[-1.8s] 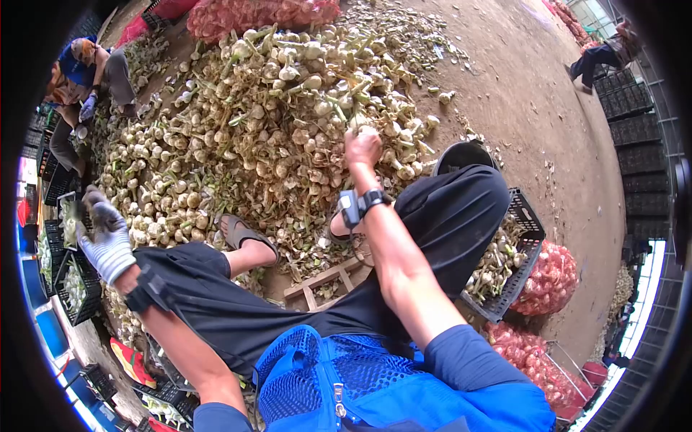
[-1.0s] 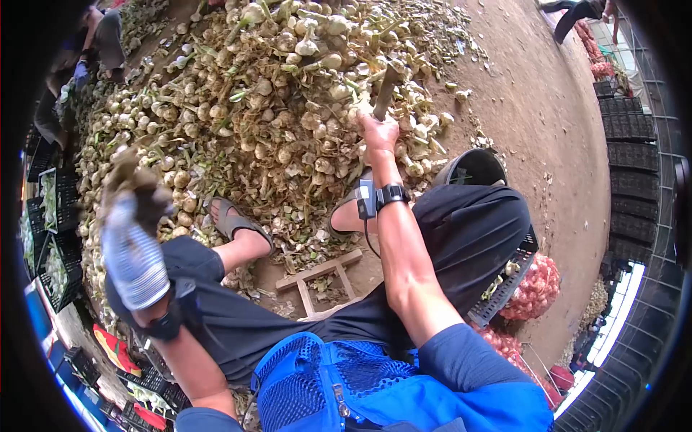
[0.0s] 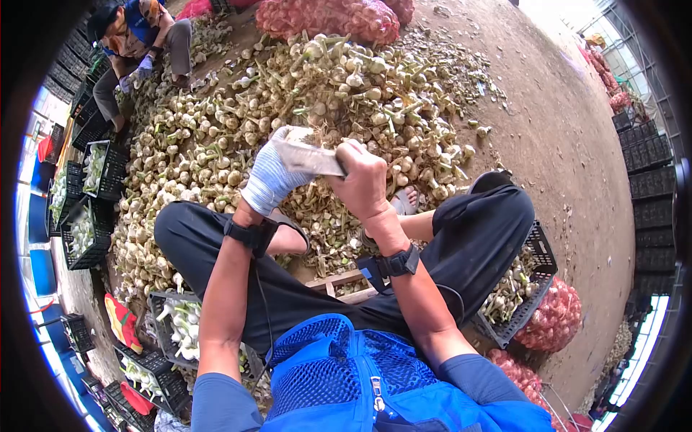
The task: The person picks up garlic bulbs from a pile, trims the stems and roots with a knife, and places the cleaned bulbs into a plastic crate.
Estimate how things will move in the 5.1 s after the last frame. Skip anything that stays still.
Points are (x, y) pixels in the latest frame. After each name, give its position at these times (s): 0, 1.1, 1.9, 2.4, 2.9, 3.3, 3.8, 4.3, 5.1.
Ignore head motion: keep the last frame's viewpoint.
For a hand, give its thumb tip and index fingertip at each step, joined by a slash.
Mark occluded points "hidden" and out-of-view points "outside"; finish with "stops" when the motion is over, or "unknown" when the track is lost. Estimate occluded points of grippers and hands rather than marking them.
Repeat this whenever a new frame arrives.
broad-bladed knife: (314, 161) (381, 149) (377, 126) (336, 154) (381, 105) (363, 109) (371, 108) (369, 116) (277, 174)
garlic bulb: (298, 140) (341, 179) (316, 153) (300, 153) (139, 155) hidden hidden hidden hidden
large garlic bulb: hidden hidden hidden hidden hidden hidden (392, 118) (318, 120) (274, 146)
left hand: (321, 168)/(308, 133) (355, 192)/(344, 160) (332, 160)/(314, 125) (314, 149)/(310, 143) (154, 142)/(176, 120) (176, 136)/(191, 120) (203, 130)/(218, 120) (309, 151)/(288, 119) (295, 170)/(282, 136)
right hand: (330, 166)/(342, 161) (376, 159)/(380, 166) (346, 145)/(342, 148) (331, 166)/(338, 169) (381, 125)/(386, 129) (373, 120)/(380, 115) (374, 122)/(384, 118) (344, 115)/(339, 116) (302, 173)/(311, 162)

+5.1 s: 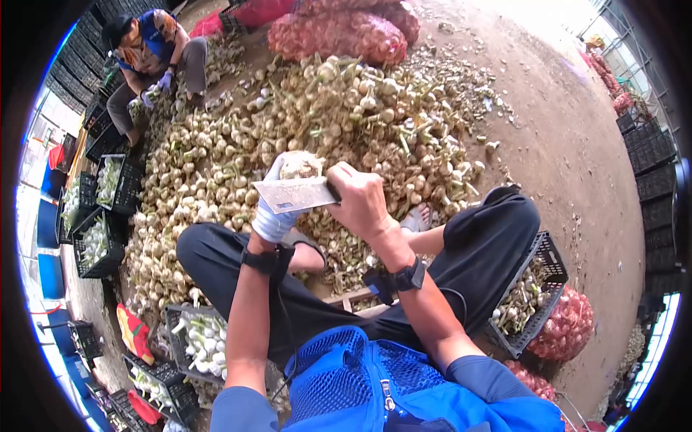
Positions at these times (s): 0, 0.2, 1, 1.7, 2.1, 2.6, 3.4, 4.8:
broad-bladed knife: (303, 194) (298, 204) (338, 194) (351, 192) (334, 192) (397, 160) (376, 167) (358, 175)
large garlic bulb: (299, 168) (299, 173) (327, 174) (338, 169) (322, 167) (335, 189) (341, 186) (325, 171)
left hand: (320, 190)/(307, 159) (308, 186)/(300, 159) (347, 198)/(343, 174) (353, 201)/(357, 176) (343, 183)/(328, 157) (366, 191)/(344, 163) (358, 204)/(358, 187) (344, 178)/(332, 164)
right hand: (326, 193)/(335, 184) (326, 199)/(331, 187) (346, 182)/(358, 180) (364, 185)/(377, 180) (352, 189)/(364, 183) (390, 176)/(395, 179) (376, 181)/(385, 181) (353, 186)/(358, 189)

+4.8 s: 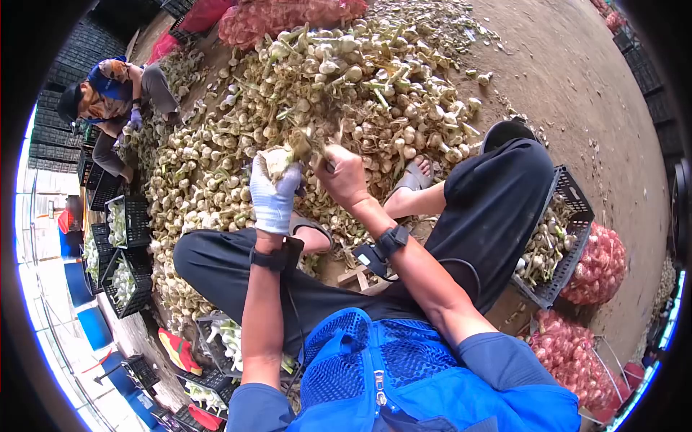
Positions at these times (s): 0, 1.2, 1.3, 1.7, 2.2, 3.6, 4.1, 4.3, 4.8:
broad-bladed knife: (321, 151) (398, 118) (399, 117) (402, 107) (288, 160) (356, 118) (305, 147) (335, 184) (359, 140)
garlic bulb: hidden (348, 123) (349, 124) (324, 110) (279, 142) (281, 155) (281, 164) (268, 162) hidden
left hand: (297, 164)/(284, 152) (358, 130)/(343, 116) (359, 129)/(343, 117) (333, 110)/(327, 101) (301, 161)/(295, 154) (290, 157)/(284, 132) (296, 165)/(294, 156) (269, 160)/(269, 151) (253, 120)/(246, 111)
right hand: (318, 165)/(327, 166) (381, 126)/(379, 137) (381, 125)/(378, 136) (381, 118)/(378, 128) (317, 162)/(330, 153) (330, 142)/(333, 148) (317, 160)/(326, 160) (334, 185)/(340, 185) (346, 161)/(346, 166)

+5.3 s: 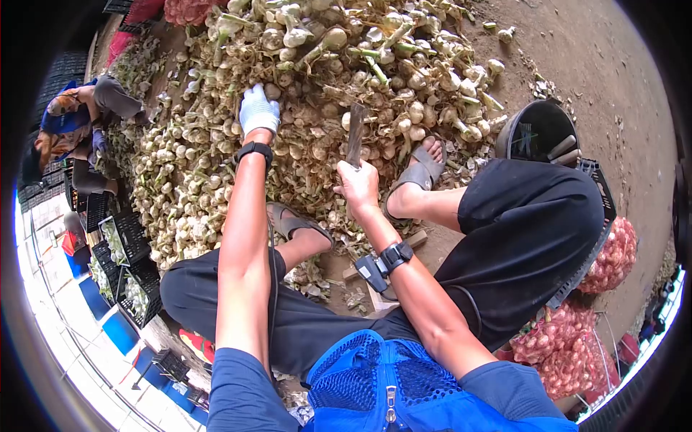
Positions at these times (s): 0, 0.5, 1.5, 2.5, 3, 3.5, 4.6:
broad-bladed knife: (355, 137) (290, 149) (330, 148) (314, 186) (375, 149) (383, 143) (311, 211)
garlic bulb: hidden (253, 149) (242, 244) (215, 235) hidden hidden hidden
left hand: (273, 101)/(260, 85) (272, 166)/(269, 139) (260, 251)/(246, 215) (188, 237)/(196, 213) (255, 142)/(250, 131) (300, 128)/(309, 104) (274, 236)/(254, 203)
right hand: (340, 164)/(342, 171) (314, 168)/(328, 166) (316, 183)/(319, 188) (316, 207)/(321, 206) (353, 164)/(352, 172) (360, 158)/(361, 163) (288, 224)/(299, 208)

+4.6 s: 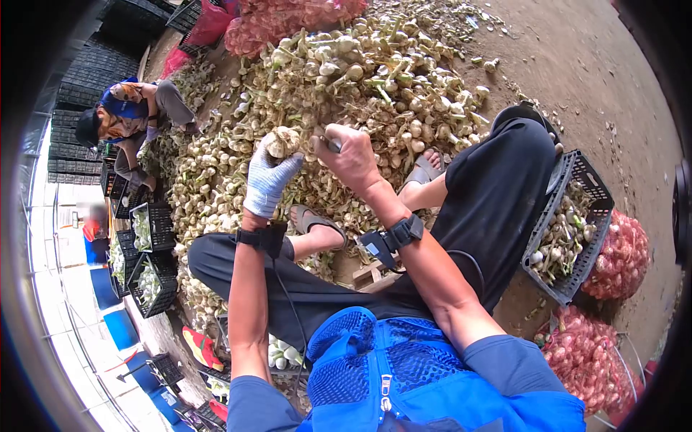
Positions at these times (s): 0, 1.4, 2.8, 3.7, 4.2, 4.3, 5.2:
broad-bladed knife: (327, 140) (323, 133) (395, 129) (393, 134) (383, 128) (372, 127) (293, 172)
garlic bulb: (283, 143) (267, 148) hidden hidden hidden hidden hidden
garlic bulb: hidden hidden hidden hidden (342, 154) (341, 145) (294, 150)
left hand: (301, 155)/(293, 135) (275, 152)/(274, 127) (327, 157)/(320, 144) (346, 173)/(338, 152) (341, 153)/(338, 151) (336, 147)/(338, 149) (306, 166)/(285, 135)
right hand: (311, 144)/(319, 140) (305, 153)/(304, 162) (375, 138)/(375, 144) (373, 146)/(372, 150) (365, 140)/(366, 148) (356, 137)/(359, 147) (319, 170)/(324, 161)

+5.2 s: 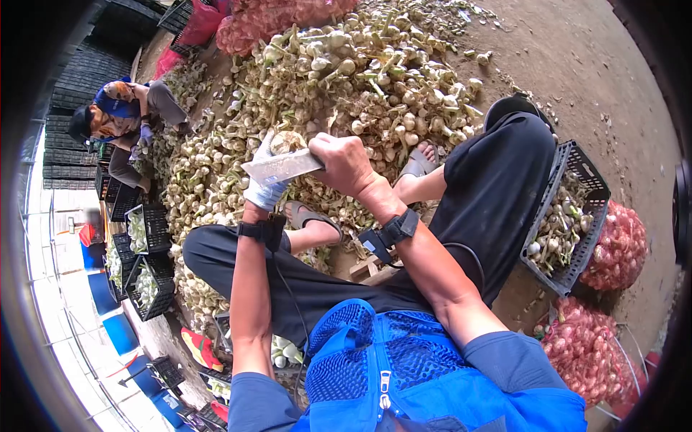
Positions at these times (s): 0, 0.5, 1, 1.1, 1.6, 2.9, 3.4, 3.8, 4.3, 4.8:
broad-bladed knife: (287, 166) (303, 168) (384, 113) (355, 117) (329, 113) (376, 139) (370, 137) (314, 123) (277, 176) (331, 138)
garlic bulb: (287, 145) (291, 154) (293, 162) (288, 153) (247, 149) hidden hidden hidden hidden hidden
garlic bulb: hidden hidden hidden hidden hidden hidden (310, 150) (279, 128) (269, 158) (273, 169)
left hand: (299, 161)/(278, 130) (310, 172)/(305, 151) (313, 175)/(298, 150) (307, 164)/(291, 139) (250, 160)/(256, 138) (316, 153)/(319, 156) (317, 149)/(307, 146) (289, 141)/(279, 123) (294, 173)/(281, 154) (296, 175)/(280, 155)
right hand: (312, 163)/(318, 154) (316, 159)/(325, 156) (371, 137)/(374, 146) (349, 139)/(348, 146) (305, 138)/(305, 145) (359, 153)/(360, 158) (354, 149)/(355, 156) (325, 139)/(334, 140) (301, 172)/(308, 166) (341, 156)/(347, 158)

